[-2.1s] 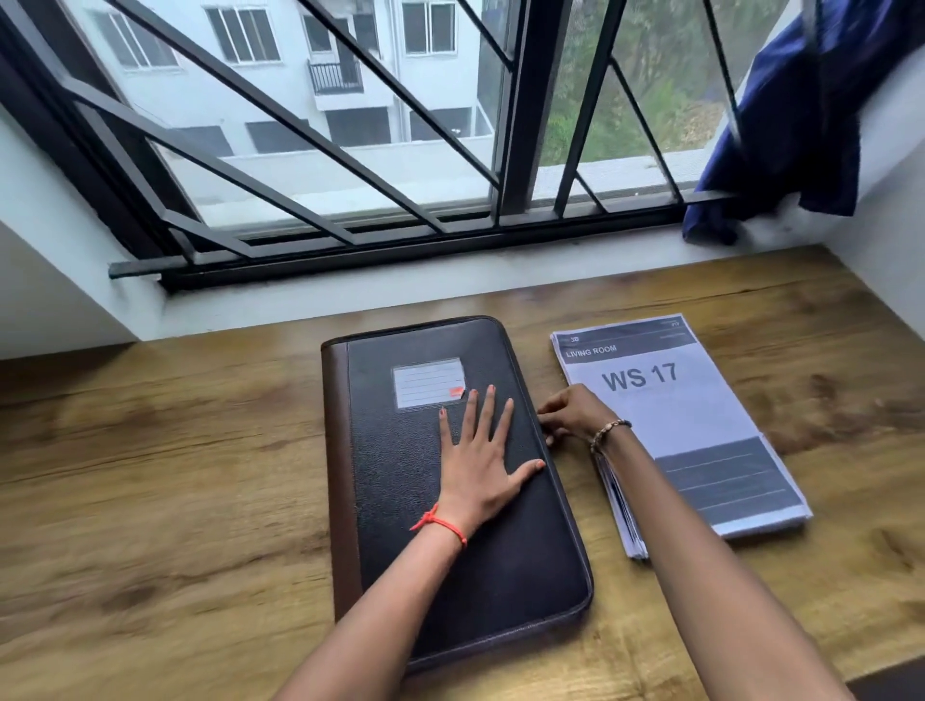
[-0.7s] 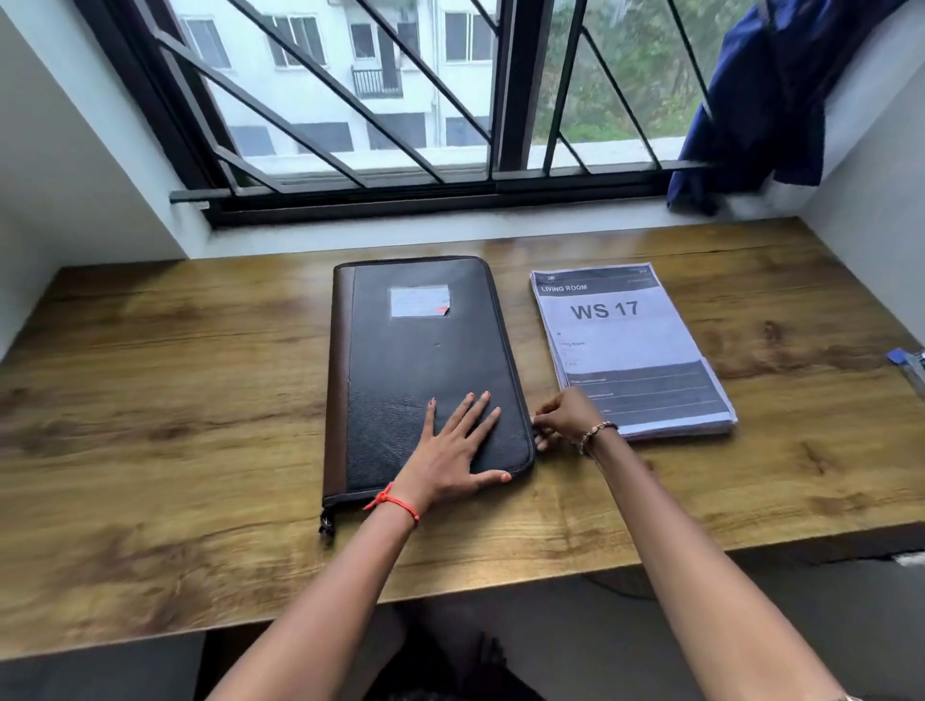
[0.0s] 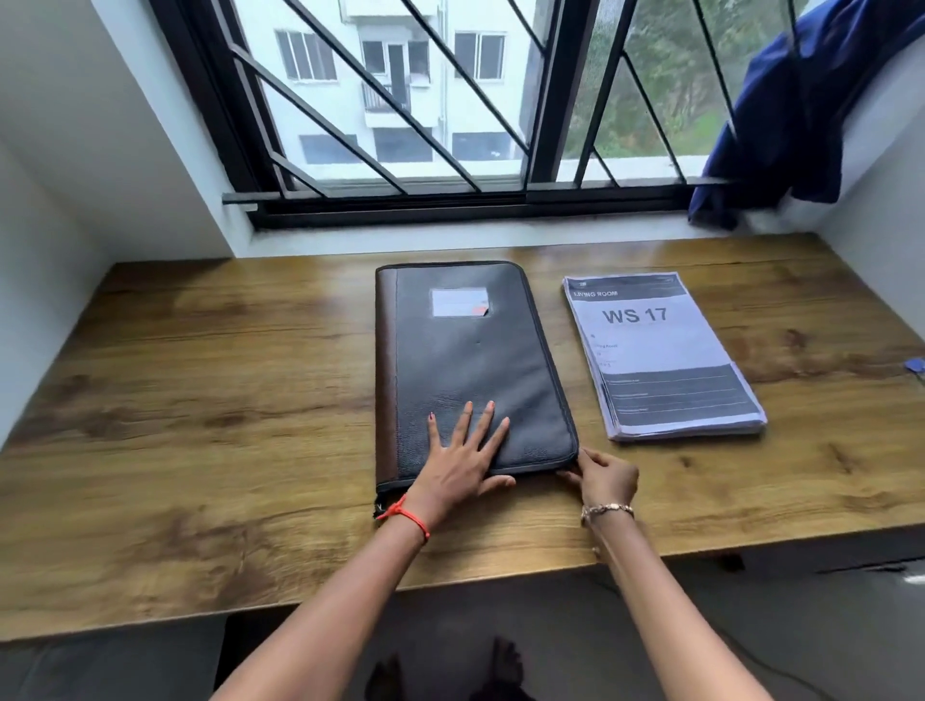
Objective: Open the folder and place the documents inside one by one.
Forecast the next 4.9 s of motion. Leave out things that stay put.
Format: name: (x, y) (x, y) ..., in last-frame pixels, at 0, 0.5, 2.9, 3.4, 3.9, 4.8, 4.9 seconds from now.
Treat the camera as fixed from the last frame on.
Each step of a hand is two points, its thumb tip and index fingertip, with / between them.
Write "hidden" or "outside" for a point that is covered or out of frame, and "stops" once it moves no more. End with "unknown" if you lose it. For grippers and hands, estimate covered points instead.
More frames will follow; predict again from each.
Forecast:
black zippered folder: (468, 370) (475, 371) (409, 378) (368, 381) (370, 388) (352, 386) (352, 386)
left hand: (512, 477)/(490, 440) (431, 491)/(450, 431) (377, 484)/(343, 461) (302, 472)/(298, 498) (326, 446)/(325, 465) (431, 408)/(375, 373) (466, 385)/(418, 354)
right hand: (571, 456)/(572, 453) (507, 483)/(512, 472) (330, 365)/(348, 301) (268, 422)/(296, 367) (408, 422)/(441, 374) (533, 386)/(554, 366) (564, 378)/(574, 366)

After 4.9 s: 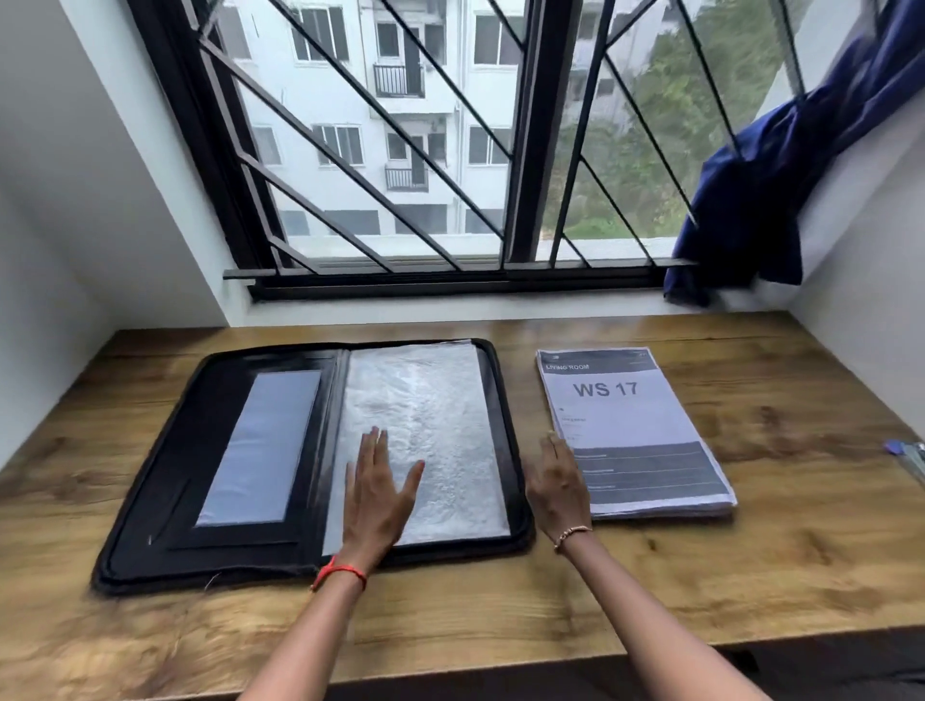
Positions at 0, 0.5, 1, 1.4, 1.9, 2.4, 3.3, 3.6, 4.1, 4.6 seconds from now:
WS 17 living room document: (629, 429) (629, 429) (629, 429) (625, 431) (639, 430) (638, 433) (568, 405) (526, 413) (464, 386) (476, 359)
left hand: (424, 457)/(382, 424) (536, 415)/(522, 404) (548, 386)/(547, 404) (561, 394)/(559, 414) (585, 413)/(581, 382) (572, 422)/(567, 377) (495, 422)/(472, 373) (459, 417)/(451, 367) (395, 367)/(393, 354) (365, 363)/(365, 351)
right hand: (524, 452)/(538, 439) (631, 423)/(637, 425) (653, 398)/(668, 398) (651, 401)/(672, 404) (652, 408)/(671, 402) (655, 408)/(669, 403) (593, 358)/(592, 352) (542, 385)/(539, 365) (506, 380)/(504, 357) (509, 352)/(513, 335)

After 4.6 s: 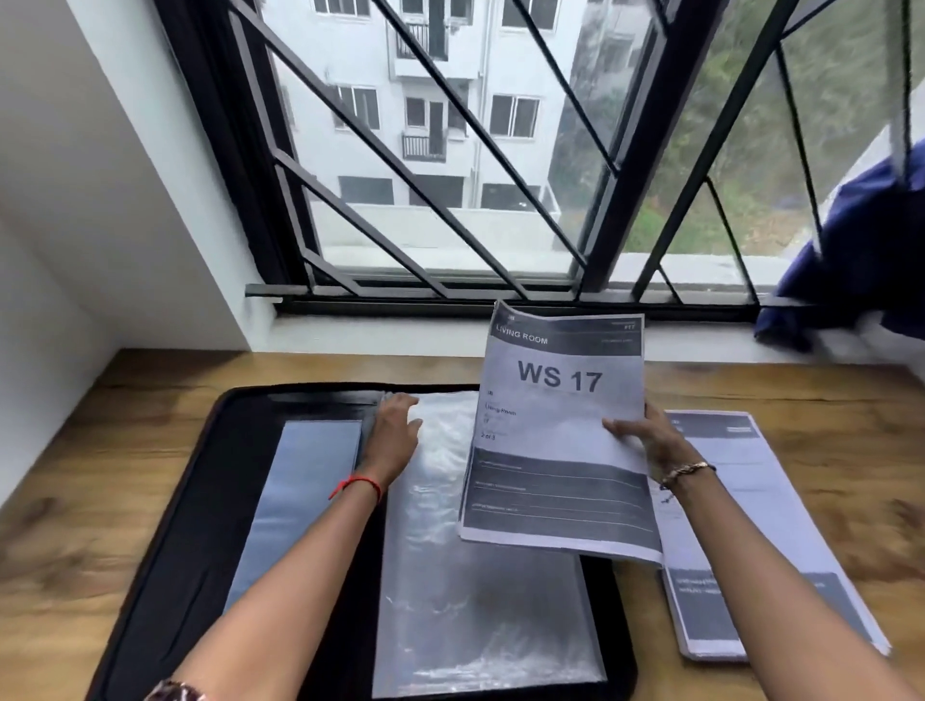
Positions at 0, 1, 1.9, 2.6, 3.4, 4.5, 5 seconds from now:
WS 17 living room document: (559, 434) (550, 410) (460, 285) (412, 288) (426, 312) (433, 321) (448, 331)
clear plastic sleeve: (484, 564) (484, 564) (485, 543) stops
left hand: (415, 418)/(414, 400) (420, 404)/(425, 398) (413, 414)/(413, 409) (486, 393)/(478, 397) (506, 396)/(506, 386) (506, 380)/(506, 376) (511, 379)/(516, 380)
right hand: (603, 428)/(600, 398) (586, 398)/(583, 380) (501, 275)/(496, 241) (454, 275)/(446, 246) (444, 300)/(451, 297) (460, 313)/(470, 308) (484, 331)/(488, 319)

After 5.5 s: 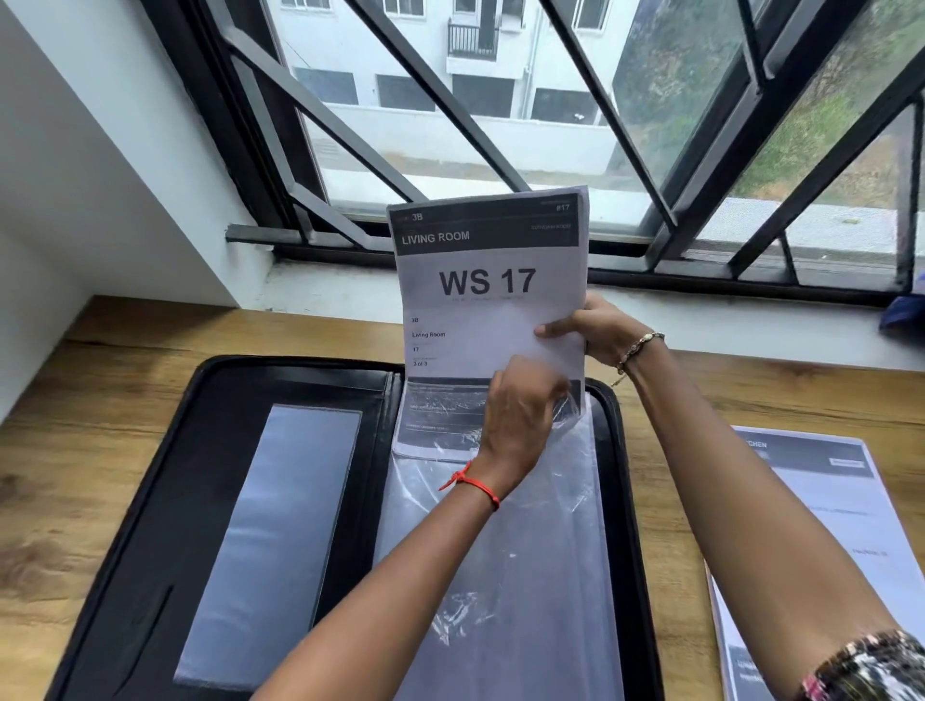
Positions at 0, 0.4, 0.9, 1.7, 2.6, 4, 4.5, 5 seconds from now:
WS 17 living room document: (488, 321) (474, 309) (475, 333) (487, 441) (496, 461) (490, 565) (495, 578) (495, 580)
clear plastic sleeve: (499, 549) (497, 548) (500, 541) (496, 546) (495, 540) (490, 575) (495, 570) (497, 571)
left hand: (552, 390)/(558, 391) (580, 398)/(572, 399) (577, 366)/(567, 368) (571, 396)/(569, 382) (507, 395)/(507, 391) (591, 613)/(563, 527) (588, 591)/(561, 521) (543, 566)/(551, 500)
right hand: (537, 339)/(528, 310) (522, 316)/(516, 290) (527, 333)/(520, 315) (544, 349)/(564, 352) (513, 329)/(510, 307) (509, 393)/(489, 391) (502, 402)/(488, 397) (561, 536)/(576, 483)

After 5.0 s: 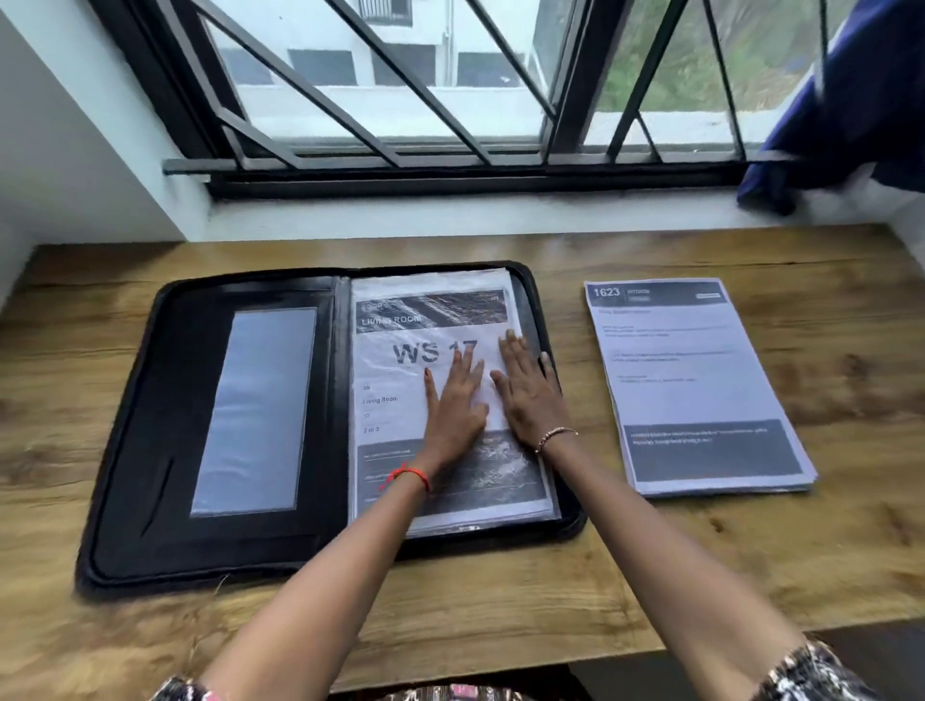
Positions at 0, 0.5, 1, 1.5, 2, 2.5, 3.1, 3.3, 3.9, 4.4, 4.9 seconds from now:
WS 17 living room document: (445, 405) (445, 405) (445, 405) (445, 405) (445, 405) (445, 405) (445, 405) (445, 405) (447, 408) (432, 413) (266, 418)
clear plastic sleeve: (445, 397) (445, 397) (445, 397) (445, 397) (445, 397) (445, 397) (445, 397) (445, 397) (447, 401) (431, 404) (264, 409)
left hand: (482, 397)/(483, 350) (381, 413)/(371, 375) (390, 422)/(371, 378) (366, 382)/(362, 359) (353, 330)/(341, 303) (364, 341)/(358, 312) (376, 356)/(359, 321) (385, 386)/(363, 346) (429, 441)/(397, 390) (436, 361)/(412, 335) (206, 363)/(222, 334)
right hand: (493, 370)/(502, 336) (385, 433)/(399, 389) (461, 442)/(491, 389) (453, 382)/(495, 345) (355, 315)/(368, 286) (405, 314)/(411, 282) (503, 331)/(520, 322) (505, 358)/(522, 359) (503, 388)/(519, 397) (459, 344)/(449, 359) (332, 341)/(322, 326)

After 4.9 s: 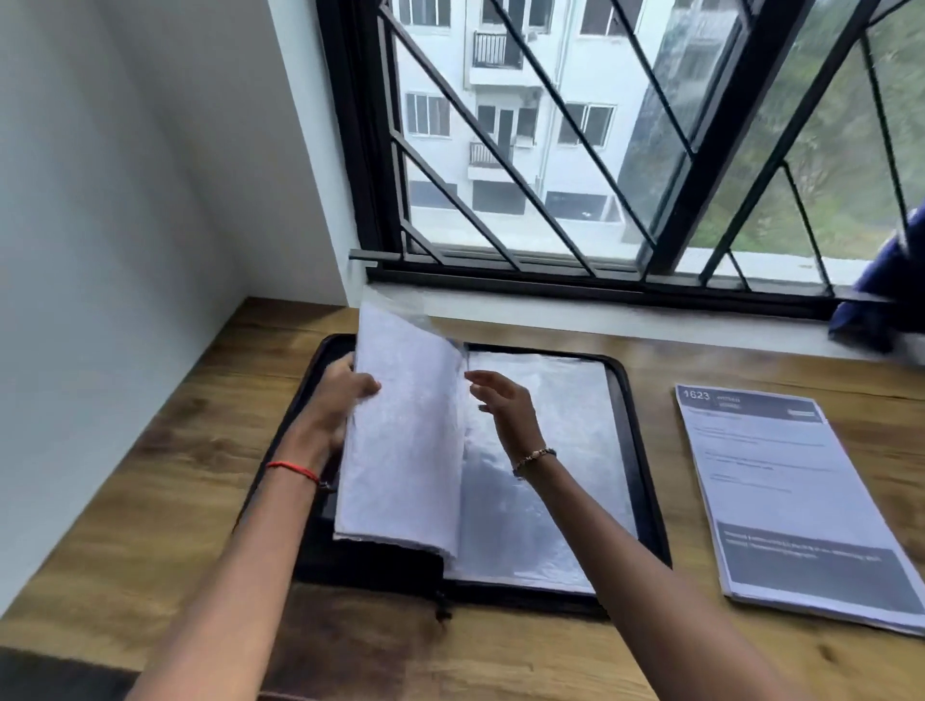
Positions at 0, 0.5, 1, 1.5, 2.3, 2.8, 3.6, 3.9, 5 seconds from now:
WS 17 living room document: (405, 441) (374, 460) stops
1623 kitchen document: (795, 499) (795, 499) (795, 499) (795, 499) (795, 499) (788, 507) (694, 445) (622, 454) (599, 396)
clear plastic sleeve: (405, 434) (374, 454) stops
left hand: (375, 389)/(391, 369) (325, 398)/(313, 377) (355, 411)/(342, 381) (473, 394)/(466, 366) (709, 447)/(705, 449) (732, 451)/(732, 429) (621, 421)/(617, 380) (567, 424)/(561, 385) (477, 377)/(483, 358)
right hand: (467, 388)/(460, 376) (399, 418)/(431, 388) (384, 422)/(429, 390) (524, 415)/(535, 410) (817, 473)/(842, 474) (814, 476)/(845, 475) (743, 405)/(745, 406) (661, 433)/(658, 408) (635, 399)/(636, 376)

